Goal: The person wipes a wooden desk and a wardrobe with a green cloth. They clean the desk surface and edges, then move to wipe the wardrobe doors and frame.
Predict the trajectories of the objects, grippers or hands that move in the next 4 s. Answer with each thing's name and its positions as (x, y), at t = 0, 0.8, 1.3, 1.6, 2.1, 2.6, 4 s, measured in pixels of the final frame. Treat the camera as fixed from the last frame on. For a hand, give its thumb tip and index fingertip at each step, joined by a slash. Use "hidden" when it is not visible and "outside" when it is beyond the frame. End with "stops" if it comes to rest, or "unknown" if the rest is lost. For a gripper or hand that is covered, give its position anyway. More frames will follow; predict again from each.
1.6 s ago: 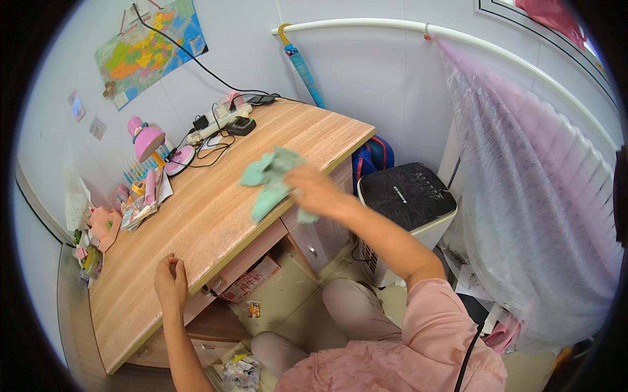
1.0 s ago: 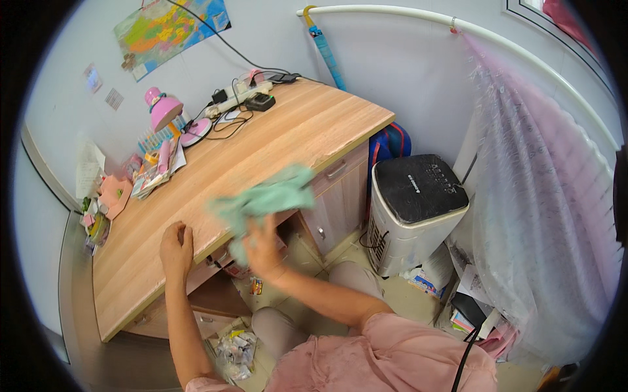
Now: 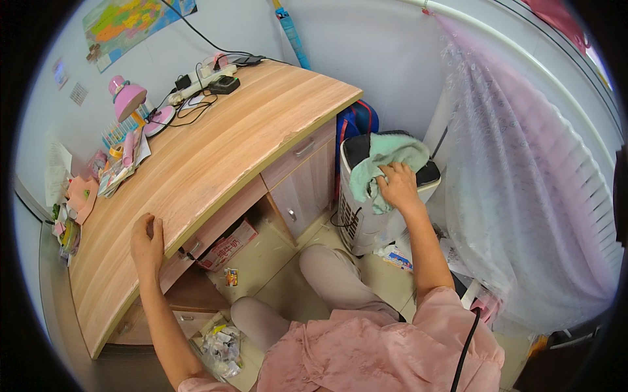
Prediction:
green cloth: (387, 162) (376, 173) (376, 178) (422, 180) (419, 205) (378, 242) (344, 177)
left hand: (157, 220)/(150, 217) (154, 220)/(148, 217) (153, 218)/(147, 214) (150, 222)/(145, 217) (145, 224)/(140, 217) (141, 226)/(136, 220) (154, 220)/(147, 216)
right hand: (379, 177)/(382, 165) (391, 192)/(385, 181) (387, 208)/(384, 190) (414, 203)/(427, 187) (398, 211)/(409, 203) (384, 237)/(378, 234) (369, 162)/(358, 156)

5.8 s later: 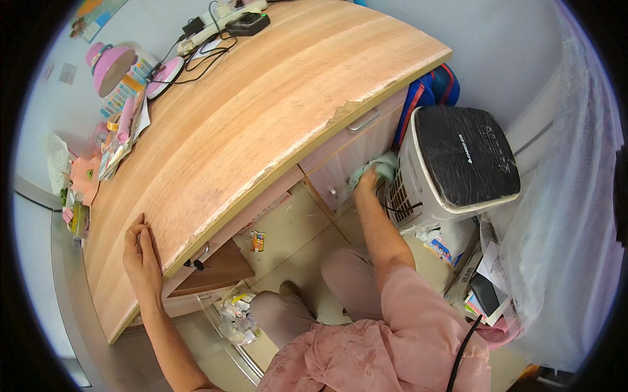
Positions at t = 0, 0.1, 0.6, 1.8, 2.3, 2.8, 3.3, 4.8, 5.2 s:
green cloth: (376, 169) (351, 184) (332, 167) (177, 214) (142, 264) (144, 256) (119, 309) (107, 307) (108, 314)
left hand: (145, 226)/(149, 223) (144, 232)/(147, 228) (150, 218)/(148, 213) (135, 238)/(128, 231) (213, 291)/(209, 288) (211, 286)/(211, 280) (147, 317)/(126, 315) (107, 296)/(110, 295) (105, 301)/(104, 300)
right hand: (369, 166)/(366, 163) (352, 173)/(347, 171) (279, 171)/(283, 159) (207, 242)/(193, 228) (166, 269)/(150, 270) (173, 263)/(151, 265) (121, 294)/(114, 279) (188, 194)/(194, 170) (192, 189)/(196, 167)

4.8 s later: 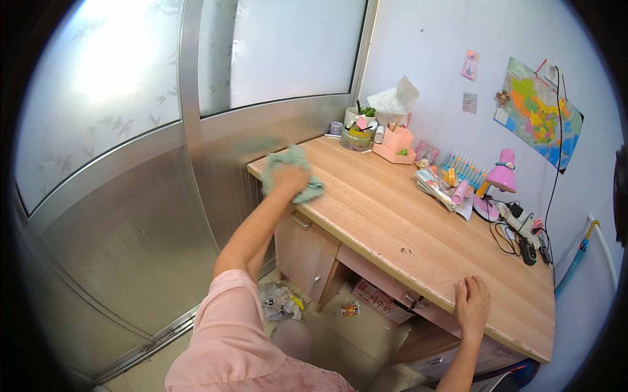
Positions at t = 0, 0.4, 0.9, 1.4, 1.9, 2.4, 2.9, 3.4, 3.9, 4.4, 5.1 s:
green cloth: (290, 171) (281, 170) (360, 231) (341, 217) (311, 201) (251, 185) (301, 220) (350, 261) (353, 263) (353, 261) (315, 245)
left hand: (307, 176)/(303, 176) (299, 171)/(293, 166) (371, 235)/(370, 225) (353, 225)/(350, 211) (320, 198)/(315, 192) (241, 183)/(237, 183) (319, 236)/(313, 223) (372, 272)/(345, 254) (376, 273)/(353, 257) (374, 271)/(350, 258) (320, 244)/(309, 239)

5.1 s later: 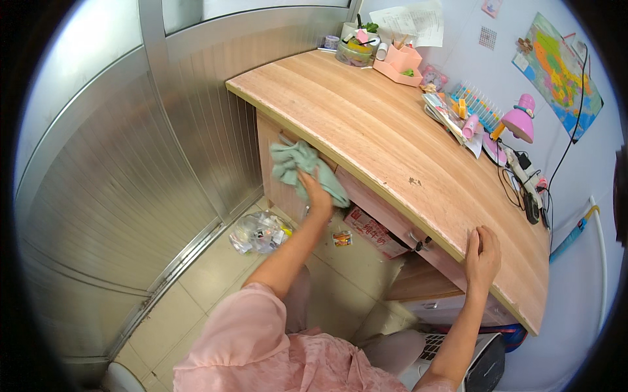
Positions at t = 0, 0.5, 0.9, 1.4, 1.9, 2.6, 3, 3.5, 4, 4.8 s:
green cloth: (306, 170) (301, 169) (305, 176) (288, 171) (287, 212) (303, 190) (312, 231) (331, 192) (405, 269) (440, 272)
left hand: (312, 169)/(299, 163) (308, 168)/(290, 162) (312, 177)/(294, 169) (301, 175)/(286, 167) (280, 201)/(280, 203) (313, 196)/(300, 193) (305, 221)/(310, 218) (324, 180)/(328, 180) (399, 277)/(405, 271) (448, 205)/(442, 188)
right hand: (476, 233)/(480, 230) (481, 238)/(485, 236) (480, 239)/(483, 236) (483, 241)/(485, 237) (484, 236)/(486, 232) (486, 239)/(487, 237) (486, 238)/(487, 235) (481, 238)/(483, 234) (391, 282)/(420, 266) (430, 278)/(441, 275)

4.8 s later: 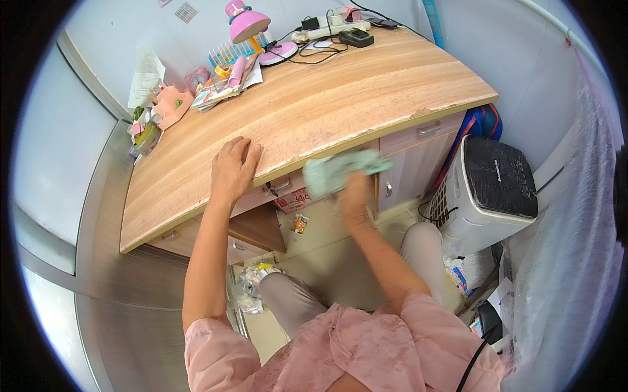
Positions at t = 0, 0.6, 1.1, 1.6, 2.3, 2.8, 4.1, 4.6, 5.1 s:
green cloth: (343, 171) (395, 143) (450, 137) (446, 130) (430, 163) (421, 175) (405, 96) (364, 109) (369, 76)
right hand: (344, 183)/(347, 170) (392, 149)/(416, 136) (445, 135)/(453, 132) (438, 124)/(443, 117) (436, 160)/(436, 163) (430, 170)/(429, 171) (402, 87)/(407, 91) (362, 109)/(363, 103) (347, 82)/(357, 81)

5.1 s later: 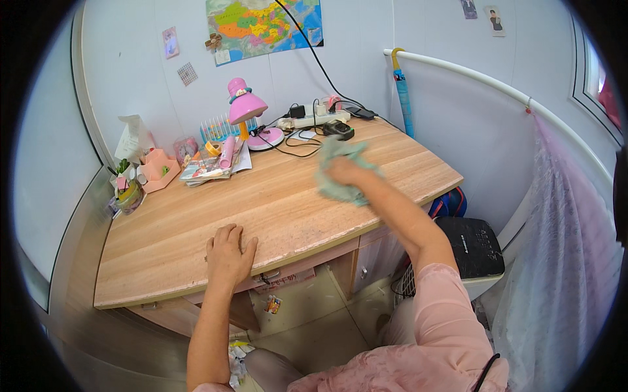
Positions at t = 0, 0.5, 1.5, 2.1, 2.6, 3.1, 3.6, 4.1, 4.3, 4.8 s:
green cloth: (343, 170) (433, 177) (299, 196) (295, 177) (287, 216) (279, 195) (413, 163) (344, 221) (384, 186) (350, 188)
left hand: (253, 241)/(238, 228) (250, 242)/(235, 229) (158, 271)/(153, 267) stops
right hand: (324, 176)/(332, 174) (423, 164)/(425, 168) (294, 198)/(301, 193) (280, 186)/(286, 173) (273, 215)/(275, 203) (268, 200)/(273, 187) (391, 155)/(403, 151) (347, 225)/(342, 207) (390, 184)/(392, 177) (329, 186)/(344, 180)

